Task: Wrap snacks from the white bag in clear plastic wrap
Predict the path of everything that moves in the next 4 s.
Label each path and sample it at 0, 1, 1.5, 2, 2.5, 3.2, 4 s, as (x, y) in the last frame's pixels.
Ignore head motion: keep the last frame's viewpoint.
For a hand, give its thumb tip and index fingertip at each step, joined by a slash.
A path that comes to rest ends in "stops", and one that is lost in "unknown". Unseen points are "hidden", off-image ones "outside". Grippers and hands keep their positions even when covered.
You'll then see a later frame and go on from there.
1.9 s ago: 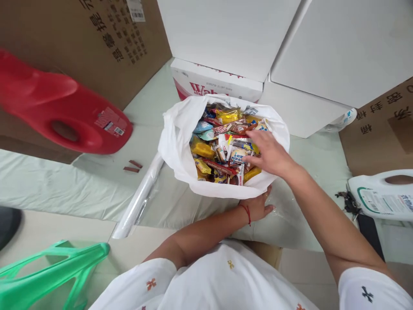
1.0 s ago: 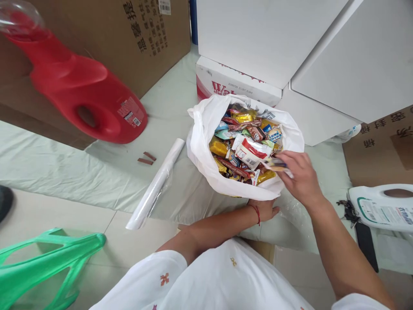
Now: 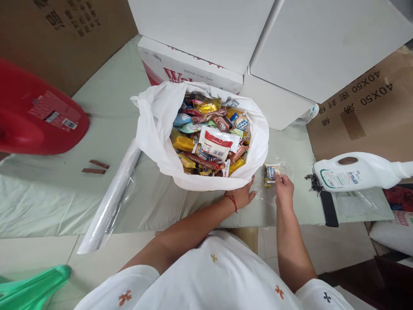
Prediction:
small blue, white and yellow snack packet: (271, 174) (264, 175) (264, 175) (264, 175) (264, 175) (267, 187) (272, 185)
thin red snack stick: (203, 162) (263, 147) (273, 172) (273, 173) (273, 173) (270, 179) (270, 177)
right hand: (277, 171)/(275, 177) (263, 166)/(258, 162) (275, 179)/(274, 177) (252, 197)/(257, 185) (255, 209)/(250, 206) (295, 210)/(291, 210) (301, 183)/(301, 181)

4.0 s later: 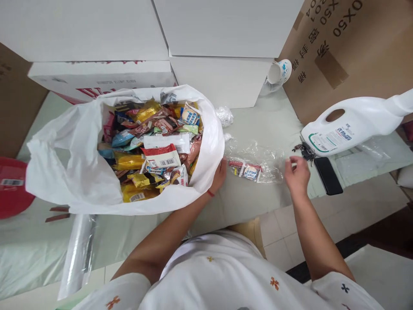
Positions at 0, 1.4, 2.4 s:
clear plastic wrap sheet: (257, 165) (265, 171) (259, 171)
left hand: (228, 160)/(225, 153) (260, 179)/(263, 168) (237, 179)/(241, 167)

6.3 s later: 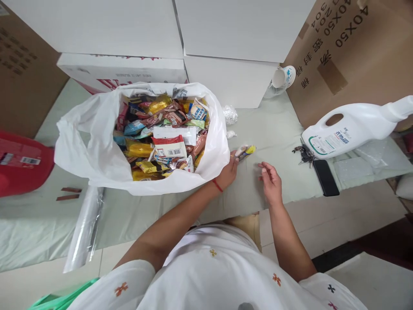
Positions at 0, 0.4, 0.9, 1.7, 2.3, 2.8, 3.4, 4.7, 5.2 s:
small blue, white and yellow snack packet: (244, 152) (265, 177) (274, 92) stops
thin red snack stick: (241, 156) (270, 176) hidden hidden hidden hidden hidden hidden hidden
clear plastic wrap sheet: (244, 152) (265, 179) (274, 92) stops
clear plastic wrap sheet: hidden hidden hidden hidden (248, 120) (246, 145) (243, 183) (247, 190) (229, 198)
left hand: (239, 159)/(241, 152) (239, 186)/(241, 182) (210, 200)/(214, 193) (176, 219)/(182, 228) (206, 212)/(207, 224) (203, 212)/(205, 221) (240, 179)/(235, 179) (241, 189)/(236, 186) (206, 211)/(203, 205)
right hand: (262, 169)/(259, 163) (262, 184)/(264, 181) (300, 70)/(302, 75) (234, 121)/(235, 113) (244, 122)/(245, 118) unknown

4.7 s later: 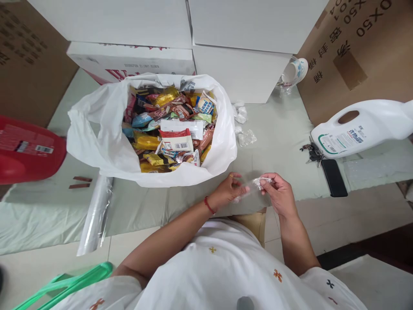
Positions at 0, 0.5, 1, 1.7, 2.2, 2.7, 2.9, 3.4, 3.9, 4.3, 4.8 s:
clear plastic wrap sheet: (253, 187) (234, 193) (237, 190) (242, 184) (262, 179) (263, 177) (264, 180) (263, 160) (265, 174) (262, 175) (261, 171)
left hand: (247, 185)/(242, 182) (211, 205)/(208, 199) (218, 206)/(220, 197) (208, 202)/(200, 207) (262, 173)/(255, 178) (255, 163)/(249, 168) (249, 160)/(243, 164) (260, 167)/(255, 174) (257, 162)/(256, 174) (257, 168)/(252, 174) (254, 167)/(249, 177)
right hand: (262, 179)/(263, 177) (278, 171)/(277, 171) (258, 170)/(259, 172) (269, 167)/(272, 169) (274, 172)/(276, 174) (276, 160)/(265, 159) (264, 169)/(262, 173) (264, 168)/(260, 168) (275, 163)/(272, 168) (281, 159)/(269, 165) (265, 169)/(267, 172)

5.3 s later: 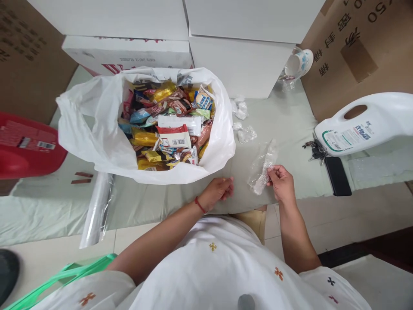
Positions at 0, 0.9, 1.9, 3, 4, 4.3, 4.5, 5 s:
clear plastic wrap sheet: (263, 169) (262, 176) (266, 171) (266, 174) (276, 181) (280, 187) (277, 185) (282, 178)
left hand: (239, 178)/(235, 190) (265, 177)/(264, 166) (269, 187)/(260, 164) (265, 190)/(253, 164) stops
right hand: (267, 168)/(269, 170) (266, 180)/(266, 183) (275, 164)/(274, 167) (281, 167)/(285, 167) (297, 172)/(302, 168) (315, 172)/(318, 172) (287, 179)/(282, 166) (294, 149)/(298, 152)

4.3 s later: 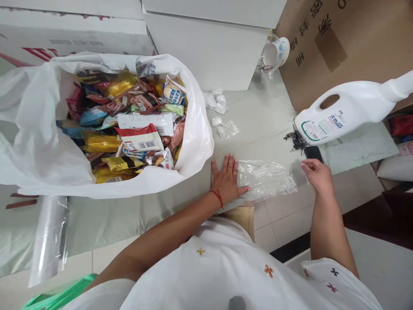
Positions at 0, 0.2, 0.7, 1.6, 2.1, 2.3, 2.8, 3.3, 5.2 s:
clear plastic wrap sheet: (265, 180) (261, 178) (266, 171) (256, 174) (248, 179) (247, 181) (244, 171) (243, 166) (239, 157)
left hand: (250, 186)/(237, 160) (250, 186)/(237, 160) (250, 186)/(237, 160) (249, 187)/(236, 161) (238, 172)/(241, 165) (238, 163)/(237, 150) (236, 172)/(225, 155) (233, 171)/(222, 154) (224, 173)/(219, 154)
right hand: (296, 162)/(298, 162) (270, 172)/(265, 160) (276, 141)/(279, 143) (244, 152)/(241, 147) (215, 151)/(216, 154) (217, 145)/(216, 147) (254, 149)/(255, 151) (257, 144)/(256, 147) unknown

